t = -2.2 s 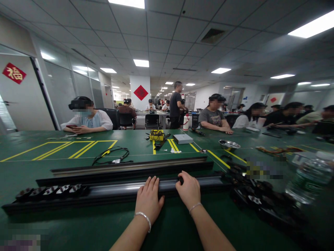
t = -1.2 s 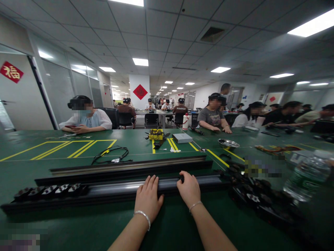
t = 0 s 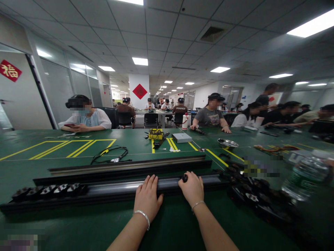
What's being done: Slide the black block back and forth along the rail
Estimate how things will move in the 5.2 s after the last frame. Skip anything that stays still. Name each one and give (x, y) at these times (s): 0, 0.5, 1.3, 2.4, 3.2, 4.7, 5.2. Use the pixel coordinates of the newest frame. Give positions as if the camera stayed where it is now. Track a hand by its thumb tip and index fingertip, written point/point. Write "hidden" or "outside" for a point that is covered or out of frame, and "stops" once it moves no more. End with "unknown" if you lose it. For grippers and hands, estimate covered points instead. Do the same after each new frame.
black slider block: (185, 178) (185, 178) (187, 178) (188, 178) (187, 178) (190, 178) (192, 177)
left hand: (160, 194)/(158, 177) (160, 194)/(158, 177) (160, 194)/(158, 177) (160, 193)/(158, 177) (175, 193)/(171, 175) stops

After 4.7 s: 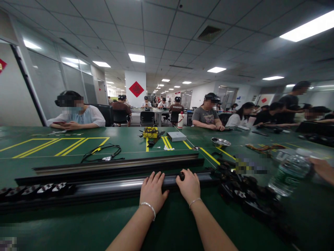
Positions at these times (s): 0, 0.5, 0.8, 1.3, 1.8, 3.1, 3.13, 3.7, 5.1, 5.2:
black slider block: (182, 176) (184, 175) (184, 176) (184, 176) (185, 176) (186, 176) (186, 176) (187, 175) (191, 175) (191, 175)
right hand: (180, 177)/(180, 173) (182, 176)/(181, 173) (182, 176)/(182, 173) (182, 176)/(182, 174) (182, 176)/(182, 173) (184, 176)/(183, 174) (184, 176)/(183, 174) (184, 176)/(184, 175) (189, 176)/(190, 172) (189, 176)/(190, 172)

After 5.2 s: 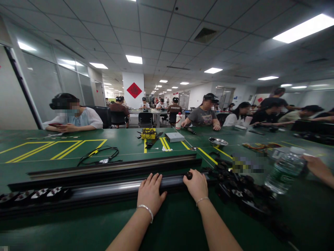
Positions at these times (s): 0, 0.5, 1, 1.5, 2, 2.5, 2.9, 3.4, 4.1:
black slider block: (189, 176) (191, 175) (192, 175) (192, 176) (192, 175) (193, 175) (194, 175) (195, 175) (199, 175)
left hand: (164, 192)/(162, 175) (164, 191)/(162, 175) (166, 192)/(163, 176) (172, 194)/(171, 175) (174, 192)/(172, 175) stops
right hand: (187, 176)/(188, 173) (188, 175)/(188, 173) (189, 176)/(190, 172) (189, 176)/(190, 172) (189, 175)/(190, 171) (190, 175)/(192, 172) (190, 176)/(193, 173) (191, 175)/(194, 171) (195, 175)/(198, 172)

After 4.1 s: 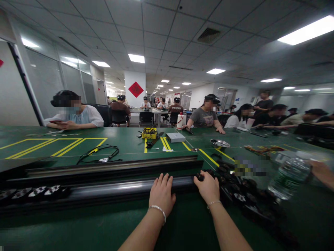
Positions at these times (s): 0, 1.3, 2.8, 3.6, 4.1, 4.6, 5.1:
black slider block: (200, 177) (203, 177) (206, 176) (208, 175) (210, 175) (209, 175) hidden
right hand: (196, 177)/(199, 174) (200, 176)/(202, 173) (203, 177)/(206, 176) (206, 176)/(209, 175) (208, 176)/(211, 173) (207, 174)/(207, 171) (201, 176)/(199, 179)

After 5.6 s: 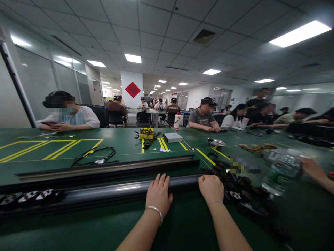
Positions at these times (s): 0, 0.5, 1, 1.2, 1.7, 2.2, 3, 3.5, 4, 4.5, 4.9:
black slider block: (55, 195) (55, 195) (55, 195) (55, 195) (55, 195) (55, 195) (63, 192) (67, 191) (73, 189) (76, 189) (78, 189)
left hand: (170, 193)/(170, 177) (170, 193)/(170, 177) (170, 193)/(169, 177) (169, 194)/(170, 177) (164, 190)/(164, 177) (122, 191)/(122, 180) (78, 191)/(75, 182) (76, 193)/(70, 181) (78, 192)/(75, 182) (81, 192)/(75, 183) (82, 191)/(78, 183)
right hand: (203, 177)/(201, 181) (202, 176)/(203, 175) (204, 176)/(206, 173) (200, 174)/(201, 167) (166, 185)/(163, 176) (133, 192)/(134, 181) (125, 201)/(122, 187) (125, 202)/(121, 187) stops

